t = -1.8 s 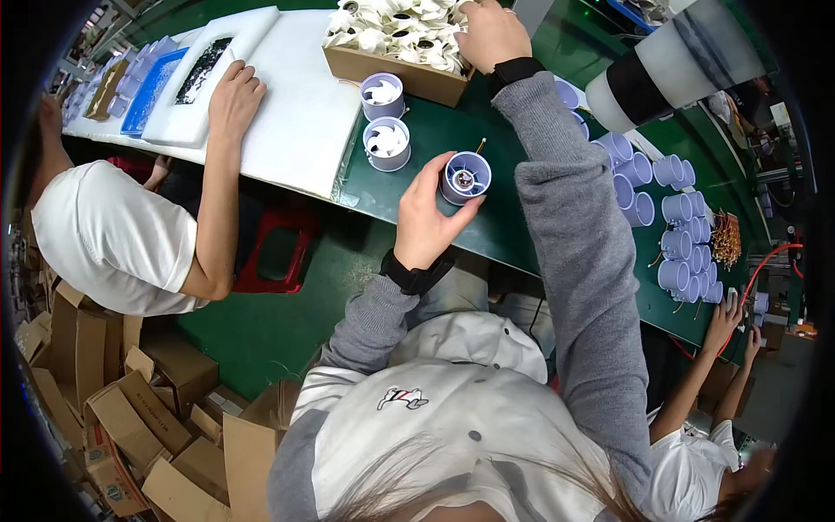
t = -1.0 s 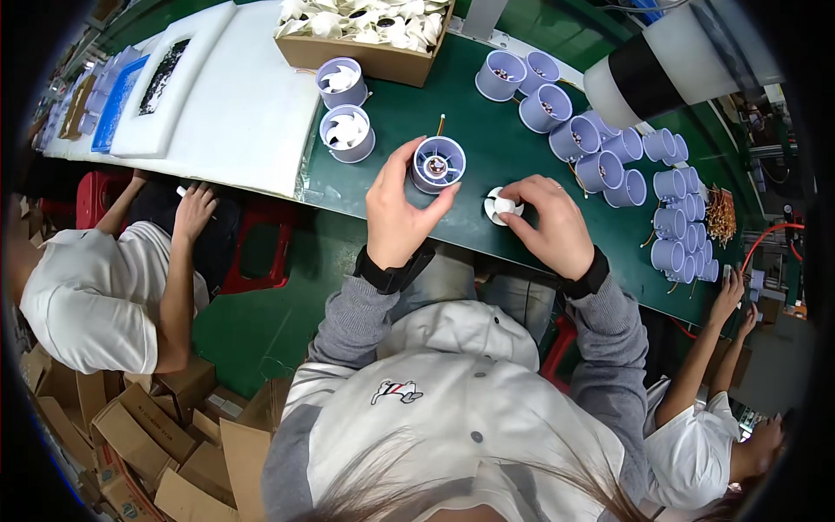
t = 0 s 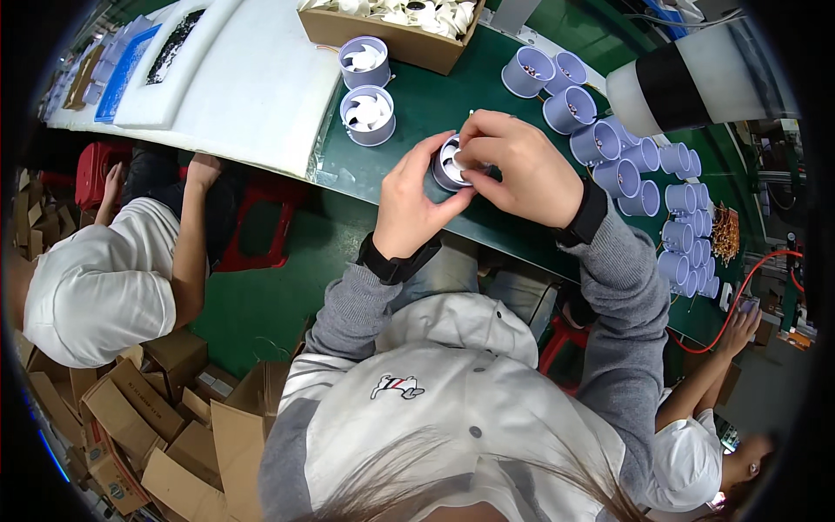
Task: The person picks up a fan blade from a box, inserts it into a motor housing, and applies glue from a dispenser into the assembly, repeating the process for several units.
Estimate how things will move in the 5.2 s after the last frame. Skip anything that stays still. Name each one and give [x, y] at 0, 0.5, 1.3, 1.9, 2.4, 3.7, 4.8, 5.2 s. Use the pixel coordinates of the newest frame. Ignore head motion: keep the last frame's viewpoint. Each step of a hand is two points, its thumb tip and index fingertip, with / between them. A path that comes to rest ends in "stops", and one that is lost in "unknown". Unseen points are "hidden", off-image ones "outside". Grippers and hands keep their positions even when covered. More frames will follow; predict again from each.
purple motor housing: [450, 163] [455, 162] [459, 161] [460, 159] [426, 137] [398, 105] stops
white fan blade: [454, 161] [458, 160] [459, 159] [458, 154] [425, 134] [399, 101] stops
purple motor housing: [569, 108] [569, 108] [569, 108] [569, 108] [569, 108] [476, 156] [465, 173] [460, 178]
left hand: [468, 188]/[450, 137] [470, 189]/[452, 136] [471, 183]/[448, 134] [470, 184]/[460, 152] [434, 164]/[424, 132] [489, 183]/[461, 139] [485, 200]/[437, 142] [485, 202]/[434, 136]
right hand: [477, 173]/[466, 159] [477, 192]/[471, 173] [474, 185]/[470, 170] [461, 161]/[449, 134] [494, 199]/[486, 148] [449, 35]/[446, 27] [424, 28]/[417, 11] [425, 24]/[415, 17]

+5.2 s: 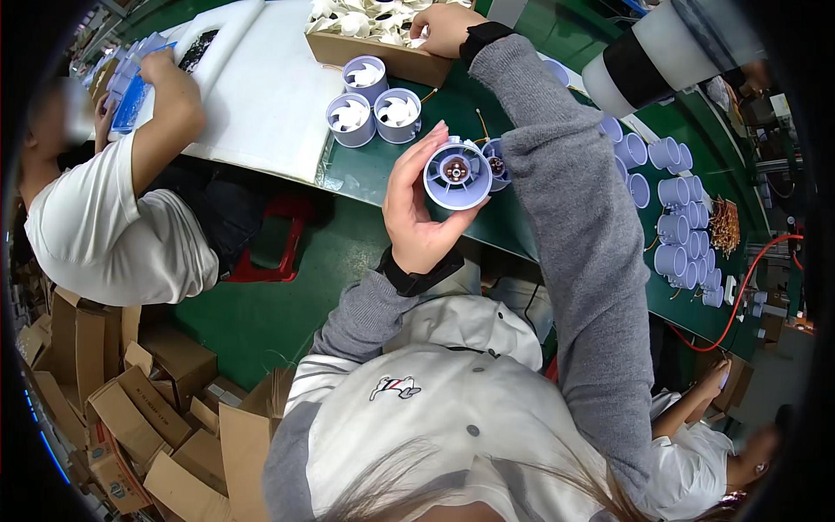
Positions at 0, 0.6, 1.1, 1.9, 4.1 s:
glue dispenser with black tape: [659, 55] [659, 55] [633, 73] [700, 160] [616, 149]
purple motor housing: [457, 175] [481, 229] [518, 185] [537, 176] hidden
left hand: [481, 199]/[431, 137] [496, 246]/[461, 188] [525, 213]/[511, 159] [652, 220]/[657, 144] unknown
right hand: [425, 42]/[416, 36] [733, 211]/[745, 166] [642, 93]/[640, 60] [708, 216]/[677, 141] [609, 167]/[600, 109]

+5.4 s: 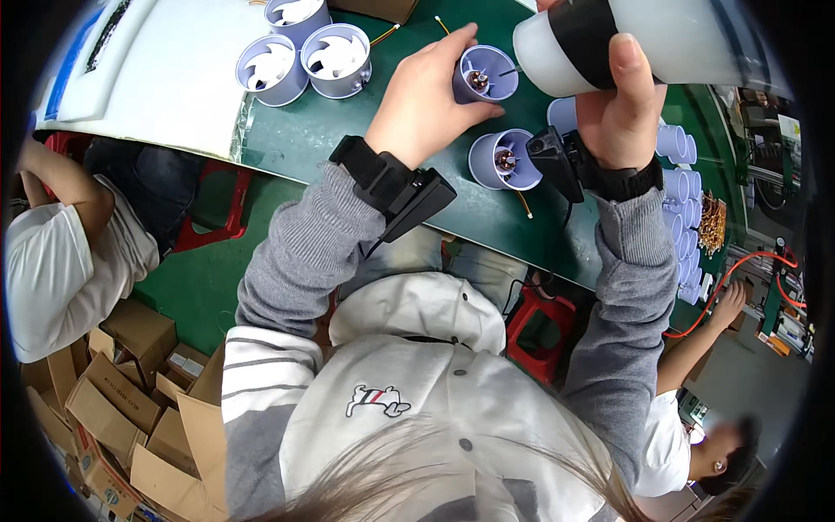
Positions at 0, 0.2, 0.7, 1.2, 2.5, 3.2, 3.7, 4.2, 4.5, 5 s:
glue dispenser with black tape: [626, 35] [617, 30] [624, 71] [704, 168] [643, 185] [639, 181] [641, 181] [728, 212] [722, 242] [715, 244]
purple motor housing: [485, 74] [478, 76] [475, 97] [496, 235] [521, 186] [519, 184] [519, 184] [524, 173] [485, 124] [452, 74]
purple motor housing: [565, 116] [565, 116] [565, 116] [565, 116] [565, 116] [565, 116] [565, 116] [565, 116] [565, 116] [588, 121]
left hand: [489, 108]/[472, 40] [492, 114]/[475, 49] [488, 130]/[476, 68] [495, 265]/[502, 190] [523, 213]/[523, 148] [522, 213]/[524, 145] [522, 214]/[524, 144] [520, 198]/[519, 132] [491, 156]/[463, 88] [557, 150]/[596, 105]
right hand: [700, 115]/outside [632, 78]/outside [619, 100]/[579, 0] [695, 200]/[677, 103] [616, 216]/[619, 115] [606, 212]/[614, 115] [615, 217]/[619, 109] [729, 262]/[700, 127] [725, 281]/[718, 171] [707, 283]/[716, 181]

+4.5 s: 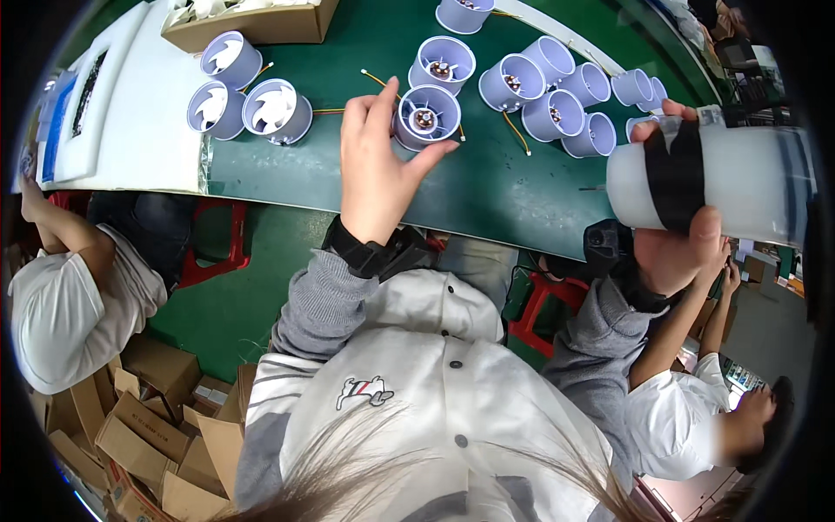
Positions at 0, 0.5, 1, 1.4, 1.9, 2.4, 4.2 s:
glue dispenser with black tape: [707, 179] [700, 184] [710, 200] [709, 214] [711, 212] [711, 216] [579, 131]
purple motor housing: [427, 117] [369, 76] stops
purple motor housing: [463, 12] [463, 12] [463, 12] [463, 12] [510, 52] [593, 153] hidden
purple motor housing: [511, 82] [514, 83] [464, 60] [424, 45] stops
left hand: [442, 148]/[396, 87] [507, 126]/[532, 67] [465, 83]/[484, 50] [456, 95]/[483, 58] [477, 12]/outside [540, 163]/[580, 74] unknown
right hand: [718, 223]/[685, 101] [698, 231]/[688, 115] [703, 250]/[694, 138] [696, 261]/[692, 142] [693, 264]/[688, 146] [691, 263]/[676, 147] [546, 178]/[546, 71]

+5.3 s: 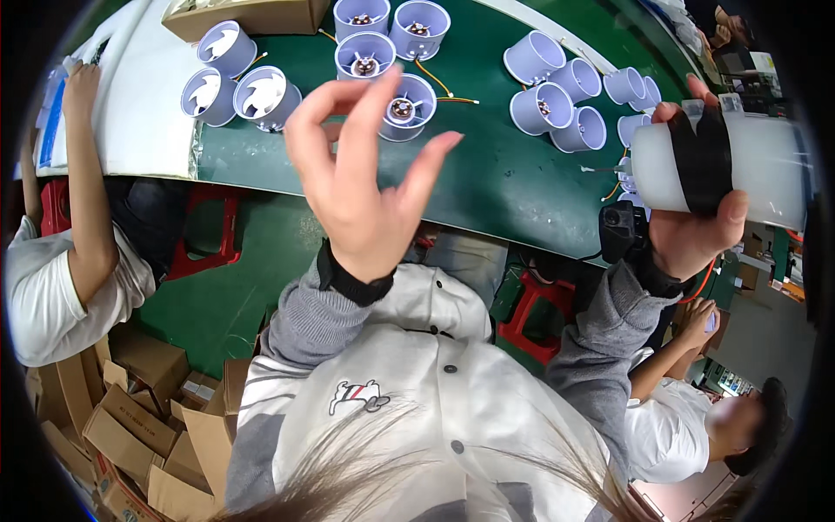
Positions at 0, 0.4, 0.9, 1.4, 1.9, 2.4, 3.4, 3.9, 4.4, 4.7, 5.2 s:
glue dispenser with black tape: [724, 163] [711, 132] [670, 112] [619, 122] [614, 129] [607, 127] [597, 125] [701, 150] [709, 146] [707, 156] [701, 165]
purple motor housing: [540, 108] [531, 105] [499, 148] [492, 164] [495, 164] [497, 165] [492, 163] [445, 163] [441, 152] [417, 160] [406, 130]
left hand: [443, 143]/[406, 68] [534, 138]/[530, 72] [510, 181]/[498, 100] [504, 194]/[480, 115] [503, 190]/[482, 117] [503, 190]/[485, 117] [504, 188]/[479, 115] [464, 192]/[431, 121] [468, 187]/[402, 109] [445, 188]/[397, 120] [520, 197]/[517, 132]
right hand: [746, 202]/[709, 87] [738, 167]/[690, 63] [693, 153]/[638, 37] [621, 167]/[585, 45] [626, 170]/[595, 60] [616, 171]/[591, 60] [597, 175]/[573, 56] [755, 203]/[694, 53] [754, 201]/[693, 63] [740, 215]/[701, 73] [717, 224]/[684, 89]

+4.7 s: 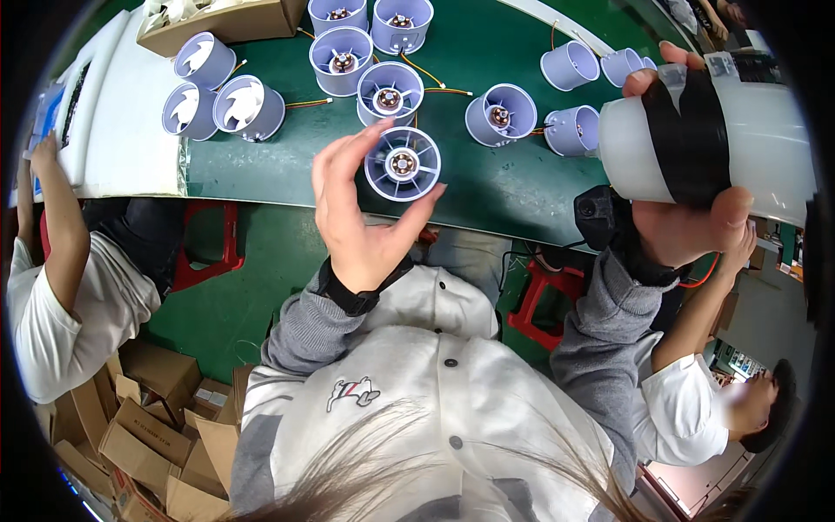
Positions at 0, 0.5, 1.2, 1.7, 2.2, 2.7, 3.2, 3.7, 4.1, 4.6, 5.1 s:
glue dispenser with black tape: [711, 144] [705, 154] [657, 140] [598, 138] [586, 138] [584, 137] [631, 133] [685, 123] [672, 114] [652, 116] [638, 132]
purple motor housing: [402, 163] [387, 133] stops
purple motor housing: [501, 115] [501, 115] [491, 170] [486, 172] [487, 171] [488, 170] [490, 164] [465, 114] [447, 120] stops
purple motor housing: [573, 129] [573, 129] [573, 129] [573, 129] [573, 129] [573, 129] [573, 129] [573, 129] [573, 129] [505, 154] [512, 159]
left hand: [434, 189]/[376, 123] [513, 193]/[505, 127] [491, 199]/[472, 136] [487, 201]/[470, 140] unknown
right hand: [749, 211]/[699, 53] [725, 223]/[682, 71] [685, 218]/[616, 46] [586, 193]/[567, 66] [573, 190]/[562, 68] [576, 194]/[561, 61] [652, 193]/[602, 47] [722, 172]/[671, 48] [703, 162]/[654, 41] [677, 168]/[629, 38] [656, 191]/[619, 59]

